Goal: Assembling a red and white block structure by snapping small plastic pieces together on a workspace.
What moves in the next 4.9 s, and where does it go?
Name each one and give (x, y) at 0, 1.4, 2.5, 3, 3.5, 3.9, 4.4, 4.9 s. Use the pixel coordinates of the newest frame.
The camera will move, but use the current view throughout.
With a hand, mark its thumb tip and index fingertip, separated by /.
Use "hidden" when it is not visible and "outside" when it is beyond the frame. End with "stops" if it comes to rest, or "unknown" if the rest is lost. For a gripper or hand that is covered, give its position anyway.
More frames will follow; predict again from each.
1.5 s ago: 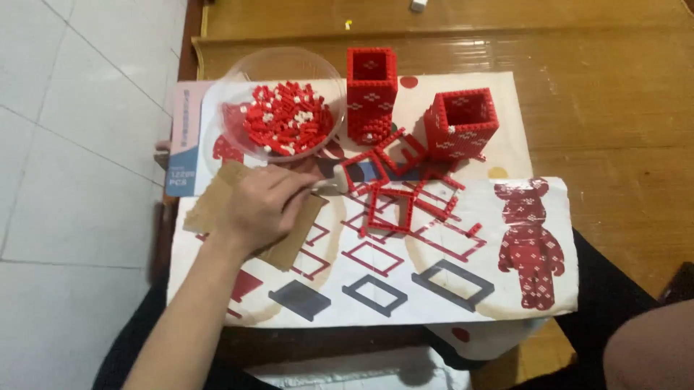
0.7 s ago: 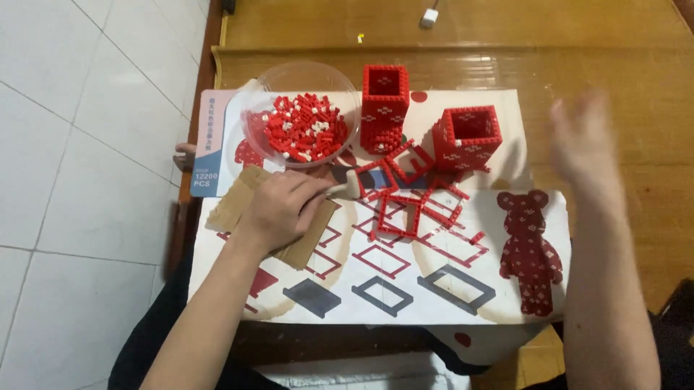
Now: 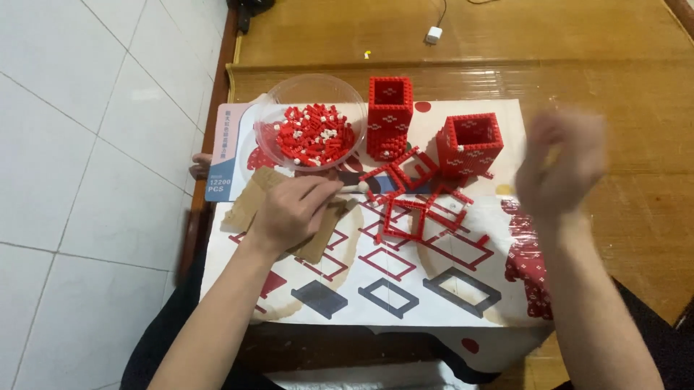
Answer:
small white mallet: (351, 190) (248, 99) (248, 96) (250, 96) (254, 97) (253, 97) (302, 85) (404, 258)
red and white hollow block bear leg: (468, 147) (473, 151) (485, 123) (476, 125) (449, 118) (448, 119) (452, 119) (454, 116)
clear plastic bowl of red and white blocks: (311, 124) (315, 126) (316, 113) (329, 103) stops
left hand: (330, 194)/(338, 185) (256, 114)/(254, 130) (259, 105)/(256, 125) (260, 105)/(255, 128) (262, 104)/(255, 128) (261, 104)/(254, 130) (282, 107)/(287, 88) (379, 238)/(395, 231)
right hand: (531, 122)/(540, 111) (468, 182)/(473, 97) (492, 144)/(478, 88) (488, 146)/(478, 83) (458, 123)/(453, 76) (458, 138)/(460, 68) (463, 137)/(467, 93) (458, 132)/(471, 79)

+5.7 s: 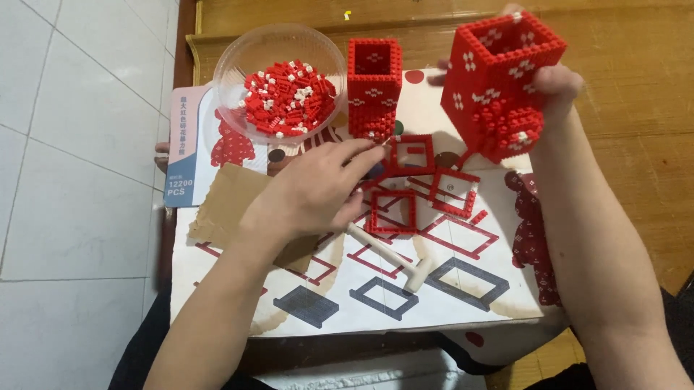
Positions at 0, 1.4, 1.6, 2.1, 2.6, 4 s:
red and white hollow block bear leg: (501, 87) (393, 149) (390, 149) (394, 145) (406, 132) (410, 153)
left hand: (352, 194)/(379, 149) (363, 189)/(344, 106) (359, 190)/(344, 108) (359, 187)/(348, 107) (360, 160)/(367, 148) (365, 229)/(338, 103)
right hand: (534, 87)/(503, 35) (364, 166)/(397, 136) (363, 170)/(395, 140) (360, 170)/(370, 134) (364, 145)/(372, 133) (422, 138)/(388, 100)

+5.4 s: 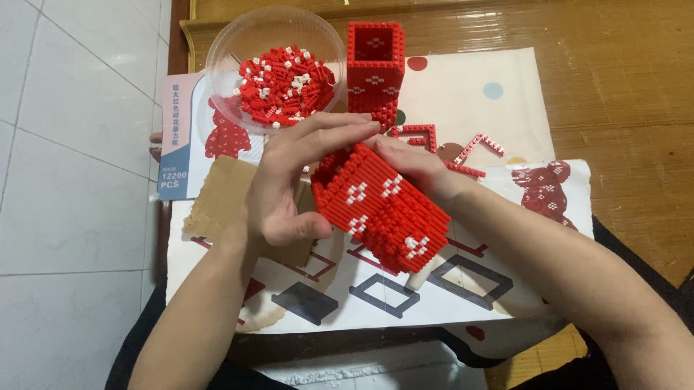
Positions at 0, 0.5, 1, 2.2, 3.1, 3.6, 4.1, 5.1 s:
red and white hollow block bear leg: (380, 204) (393, 160) (374, 167) (359, 222) (369, 166) (379, 178) (401, 232) (496, 119)
red square block frame with white corner: hidden hidden hidden hidden hidden hidden (395, 188) (340, 177)
left hand: (334, 237)/(374, 133) (384, 259)/(358, 114) (385, 195)/(348, 117) (367, 250)/(328, 162) (380, 216)/(341, 108) (368, 239)/(343, 137) (357, 274)/(360, 193) (304, 181)/(294, 141)
right hand: (383, 147)/(341, 154) (419, 116)/(373, 87) (404, 129)/(395, 67) (422, 295)/(446, 152) (342, 197)/(384, 191) (353, 199)/(406, 180) (390, 230)/(416, 215) (473, 138)/(494, 111)

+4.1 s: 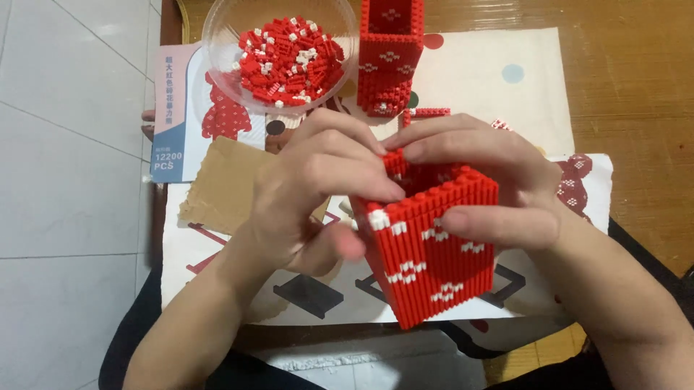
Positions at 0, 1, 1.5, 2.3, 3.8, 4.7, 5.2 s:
red and white hollow block bear leg: (432, 241) (534, 106) (510, 27) (520, 57) stops
red square block frame with white corner: (423, 186) (365, 175) (437, 248) (410, 126) (385, 130) (422, 122) (408, 126)
left hand: (380, 288)/(385, 193) (320, 179)/(309, 129) (388, 243)/(375, 216) (377, 146)/(366, 130) (374, 133)/(369, 110) (382, 159)/(376, 141) (380, 144)/(373, 117)
right hand: (410, 230)/(447, 219) (503, 126)/(534, 97) (468, 73)/(500, 4) (440, 150)/(415, 103) (398, 148)/(404, 120) (393, 111)/(416, 97) (406, 138)/(415, 125)

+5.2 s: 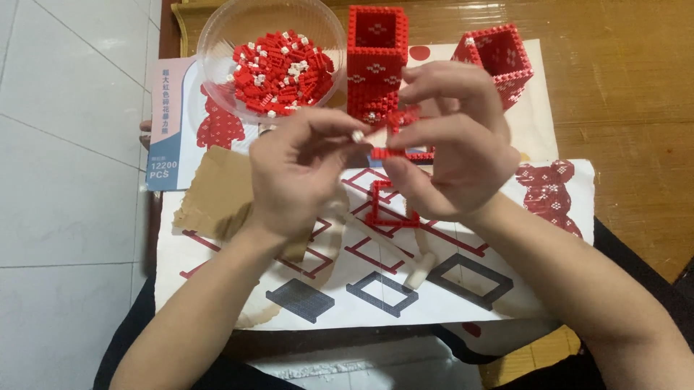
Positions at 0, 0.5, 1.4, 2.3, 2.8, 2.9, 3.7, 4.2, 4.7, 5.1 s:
red and white hollow block bear leg: (497, 63) (497, 63) (454, 167) (365, 215) (373, 200) (379, 200) (382, 192) (365, 202) (322, 109) (360, 121)
red square block frame with white corner: (390, 132) (307, 82) (327, 149) (353, 180) (366, 166) (369, 162) (385, 150) (368, 163) (331, 80) (366, 90)
left hand: (366, 150)/(358, 125) (338, 128)/(313, 123) (348, 209)/(328, 85) (341, 223)/(366, 135) (352, 198)/(369, 165) (354, 195)/(372, 171) (409, 215)/(359, 168) (382, 214)/(321, 189) (364, 123)/(361, 114) (386, 163)/(363, 129)
right hand: (389, 144)/(396, 131) (361, 203)/(359, 190) (475, 176)/(433, 93) (399, 212)/(399, 120) (395, 198)/(405, 138) (395, 195)/(408, 139) (423, 254)/(410, 129) (363, 214)/(402, 162) (363, 187)/(352, 102) (394, 144)/(399, 85)

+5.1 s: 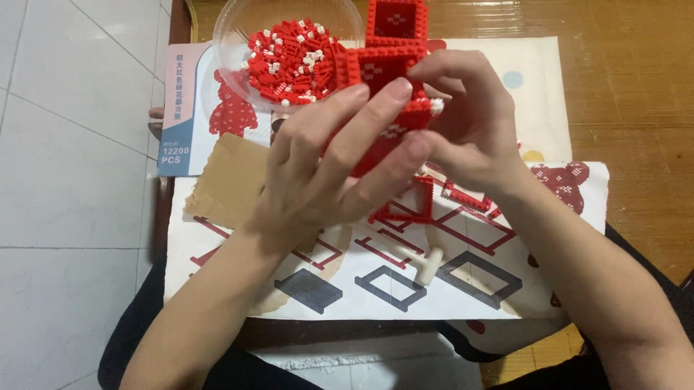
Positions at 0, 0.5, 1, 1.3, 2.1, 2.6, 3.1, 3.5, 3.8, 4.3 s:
red and white hollow block bear leg: (385, 108) (434, 195) (403, 175) (401, 177) (402, 171) (412, 167) (410, 169) (421, 153) (554, 48) (511, 39)
red square block frame with white corner: (388, 78) (432, 125) (391, 116) (392, 126) (396, 138) (409, 138) (407, 142) (380, 118) (313, 47) outside
left hand: (402, 155)/(388, 117) (373, 196)/(410, 128) (360, 151)/(371, 132) (373, 168)/(366, 139) (393, 189)/(362, 85) (411, 215)/(382, 91) (402, 196)/(383, 96) (375, 173)/(367, 76) (319, 118)/(281, 8) (285, 55)/outside
right hand: (412, 136)/(422, 74) (452, 114)/(417, 90) (439, 113)/(432, 70) (471, 220)/(420, 97) (422, 193)/(433, 114) (430, 196)/(451, 112) (427, 201)/(449, 112) (446, 179)/(457, 42) (551, 85)/outside (523, 40)/outside

